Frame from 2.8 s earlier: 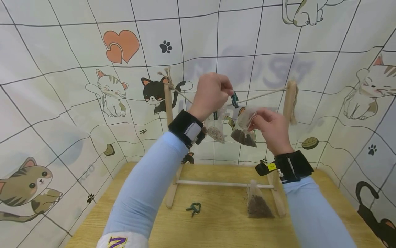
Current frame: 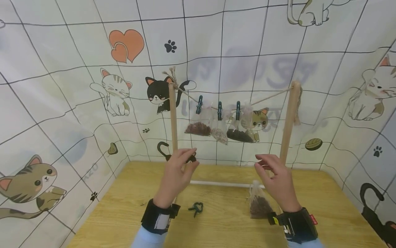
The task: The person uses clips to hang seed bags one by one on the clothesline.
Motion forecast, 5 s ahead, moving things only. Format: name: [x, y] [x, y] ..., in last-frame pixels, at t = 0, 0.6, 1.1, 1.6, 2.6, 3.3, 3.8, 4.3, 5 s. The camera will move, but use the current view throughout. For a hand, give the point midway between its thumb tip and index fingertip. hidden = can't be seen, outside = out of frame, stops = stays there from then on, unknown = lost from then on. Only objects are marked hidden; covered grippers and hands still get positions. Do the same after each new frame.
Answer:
dark green clip: [197, 208] [197, 208] [197, 208] [197, 208] [198, 206] [209, 195] [212, 194] [211, 196] [209, 195]
left hand: [201, 156] [200, 176] [199, 182] [198, 195] [194, 210] [210, 194] stops
right hand: [258, 162] [248, 176] [241, 184] [221, 193] [213, 201] [217, 195] [218, 195] [217, 196] [261, 185]

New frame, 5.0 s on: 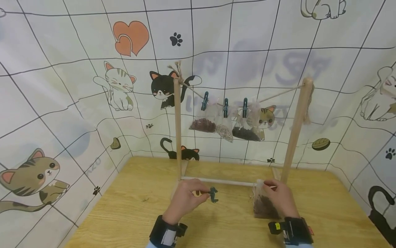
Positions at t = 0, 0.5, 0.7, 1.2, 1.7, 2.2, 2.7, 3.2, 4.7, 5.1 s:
dark green clip: [213, 194] [213, 194] [213, 194] [214, 195] [224, 192] [243, 165] [254, 130] [264, 103] stops
mesh bag of brown seeds: [263, 203] [262, 203] [263, 202] [264, 206] [266, 207] [270, 181] [274, 159] [277, 141] [267, 122] [266, 121]
left hand: [213, 194] [212, 194] [212, 194] [214, 194] [224, 191] [241, 165] [253, 128] [265, 97] [267, 93] [272, 98]
right hand: [266, 185] [266, 188] [266, 188] [264, 192] [270, 195] [278, 168] [284, 145] [287, 126] [275, 104] [274, 103]

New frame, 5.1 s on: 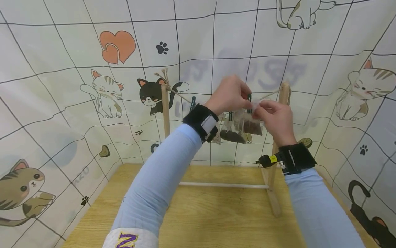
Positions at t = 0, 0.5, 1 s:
left hand: [255, 101] [253, 104] [218, 103]
right hand: [258, 106] [260, 109] [276, 120]

